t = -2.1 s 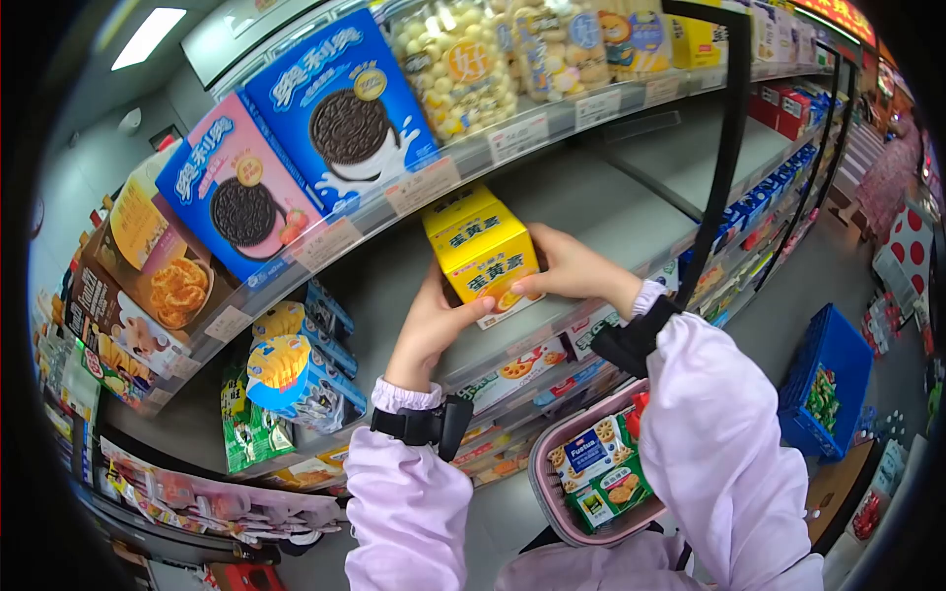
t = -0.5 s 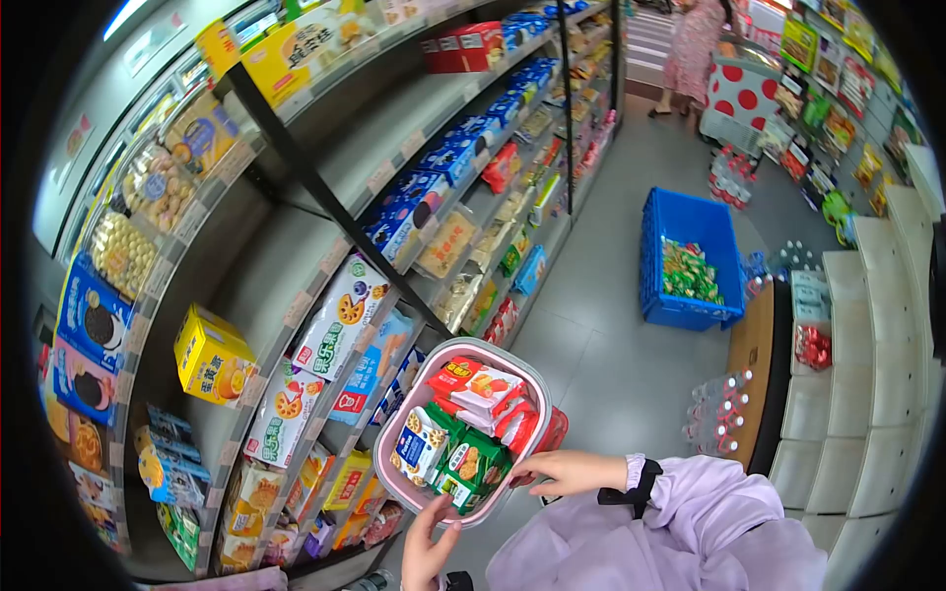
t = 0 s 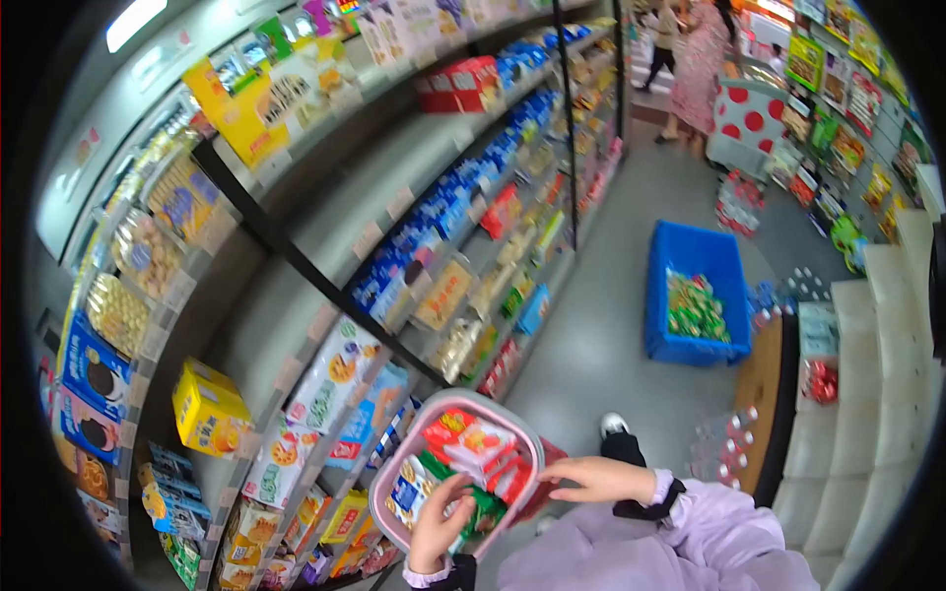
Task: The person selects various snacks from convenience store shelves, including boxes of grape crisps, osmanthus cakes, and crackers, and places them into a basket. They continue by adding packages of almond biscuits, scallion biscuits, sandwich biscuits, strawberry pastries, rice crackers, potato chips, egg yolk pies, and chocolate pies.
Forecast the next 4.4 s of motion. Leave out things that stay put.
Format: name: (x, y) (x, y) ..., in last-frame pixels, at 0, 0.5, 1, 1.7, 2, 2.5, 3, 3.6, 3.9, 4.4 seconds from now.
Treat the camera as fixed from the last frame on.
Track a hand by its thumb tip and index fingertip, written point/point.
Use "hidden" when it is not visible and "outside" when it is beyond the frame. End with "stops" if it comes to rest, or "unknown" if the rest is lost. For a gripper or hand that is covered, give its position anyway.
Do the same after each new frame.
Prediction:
row of red chocolate pie boxes: (458, 86) (458, 86) (458, 86) (470, 85) (469, 90) (464, 79) (474, 79) (470, 159) (463, 325) outside
left hand: (474, 502)/(465, 477) (529, 299)/(515, 284) (479, 143)/(458, 127) (478, 77)/(433, 74) (477, 79)/(436, 82) (469, 59)/(437, 74) (491, 59)/(439, 76) (512, 191)/(416, 164) (568, 402)/(404, 358) outside
right hand: (556, 496)/(539, 477) (597, 247)/(577, 235) (526, 95)/(519, 74) (503, 72)/(453, 56) (502, 76)/(451, 65) (492, 55)/(448, 56) (520, 61)/(458, 56) (566, 156)/(463, 113) (604, 297)/(440, 253) outside

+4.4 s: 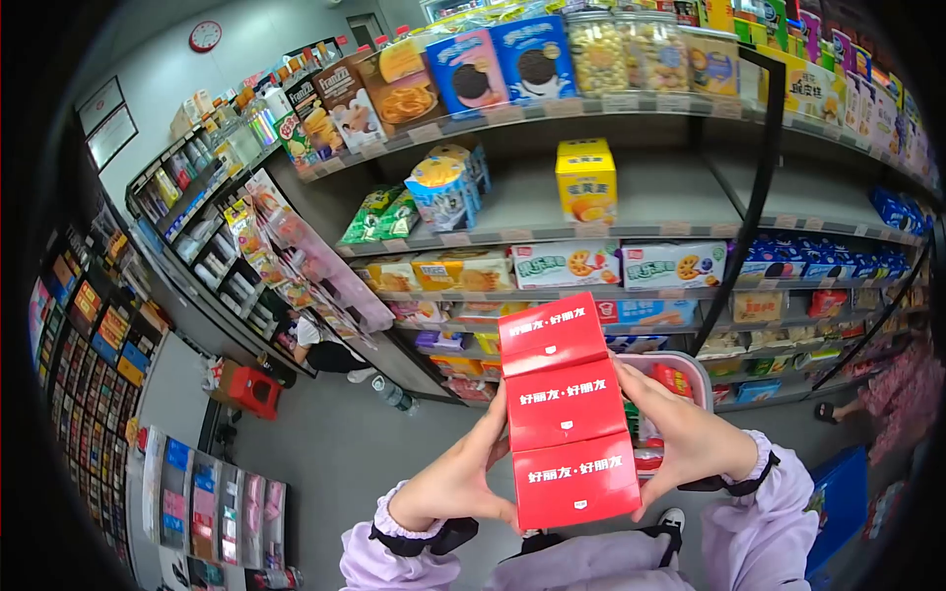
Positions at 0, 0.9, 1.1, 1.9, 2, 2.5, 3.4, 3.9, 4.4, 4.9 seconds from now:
row of red chocolate pie boxes: (566, 411) (487, 193) (484, 179) (493, 171) (493, 168) (506, 173) stops
left hand: (533, 534)/(518, 375) (439, 237)/(468, 163) (440, 223)/(465, 154) (451, 200)/(472, 160) (451, 186)/(469, 154) (462, 187)/(486, 173) (482, 165)/(492, 155) (477, 168)/(489, 161) (479, 170)/(489, 160) (474, 172)/(497, 163)
right hand: (636, 521)/(615, 356) (515, 235)/(505, 153) (500, 214)/(502, 148) (503, 197)/(519, 143) (503, 194)/(521, 140) (490, 177)/(530, 139) (514, 164)/(537, 146) (514, 166)/(536, 148) (504, 171)/(537, 149) (513, 164)/(535, 151)

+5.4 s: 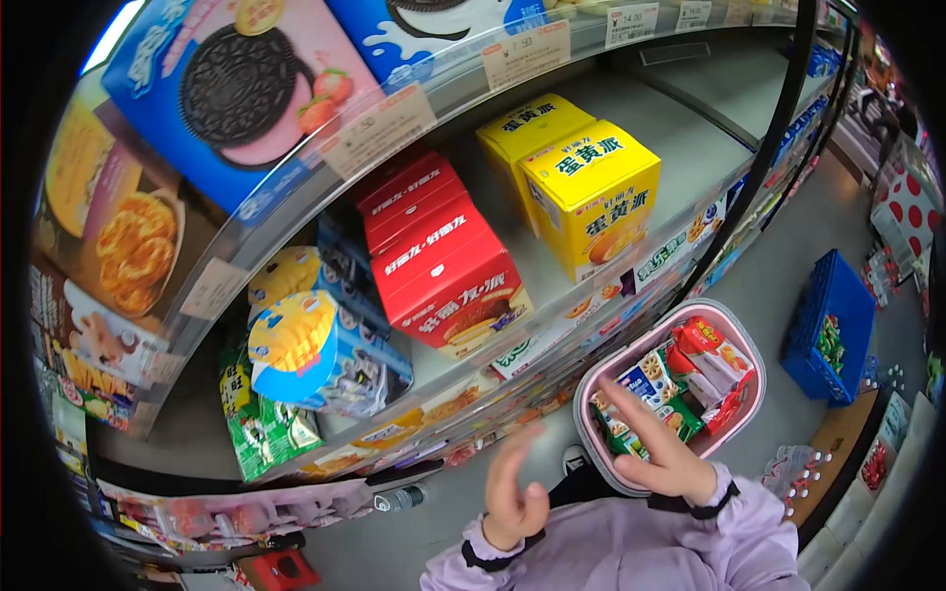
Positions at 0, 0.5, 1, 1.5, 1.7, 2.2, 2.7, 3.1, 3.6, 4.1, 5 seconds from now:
blue Oreo box pack: (822, 62) (822, 62) (822, 62) (822, 62) (822, 62) (822, 62) (822, 62) (816, 59) (814, 53) (852, 101) (867, 307)
left hand: (549, 483)/(523, 430) (648, 500)/(649, 469) (797, 496)/(801, 465) (820, 438)/(814, 418) (849, 372)/(842, 352) (868, 253)/(859, 242) (864, 95)/(854, 80) (825, 71)/(797, 39) (825, 64)/(802, 36) (863, 112)/(838, 80) (875, 338)/(863, 293)
right hand: (611, 465)/(610, 388) (698, 513)/(691, 481) (829, 486)/(817, 470) (857, 433)/(853, 417) (880, 376)/(876, 363) (892, 268)/(884, 259) (875, 119)/(867, 98) (833, 69)/(811, 38) (830, 66)/(809, 36) (869, 109)/(845, 77) (886, 299)/(868, 265)

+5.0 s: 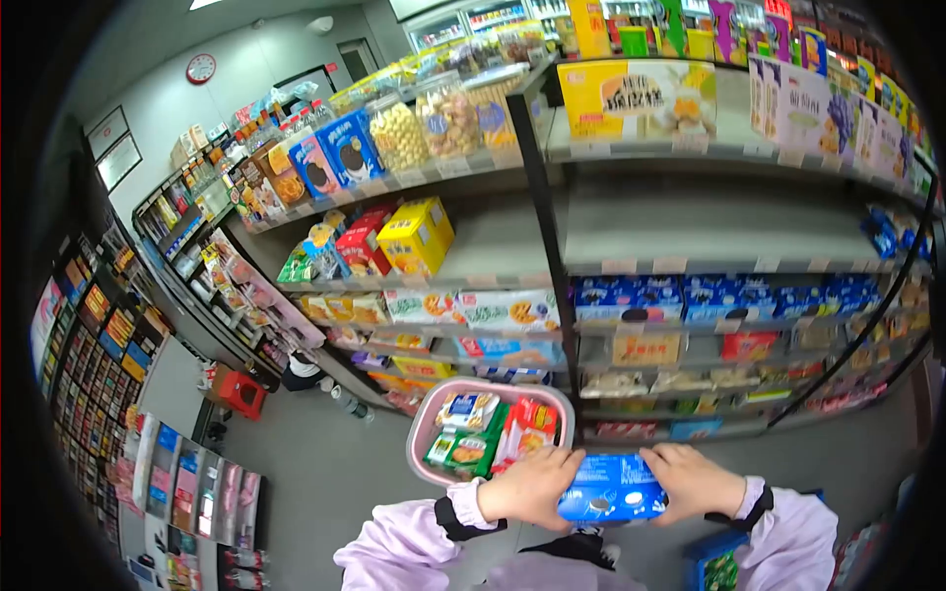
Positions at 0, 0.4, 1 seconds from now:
blue Oreo box pack: (610, 489) (514, 484) (438, 333)
left hand: (568, 511)/(582, 451) (466, 513)/(468, 448) (385, 363)/(376, 304)
right hand: (655, 516)/(646, 452) (561, 501)/(532, 441) (477, 343)/(429, 282)

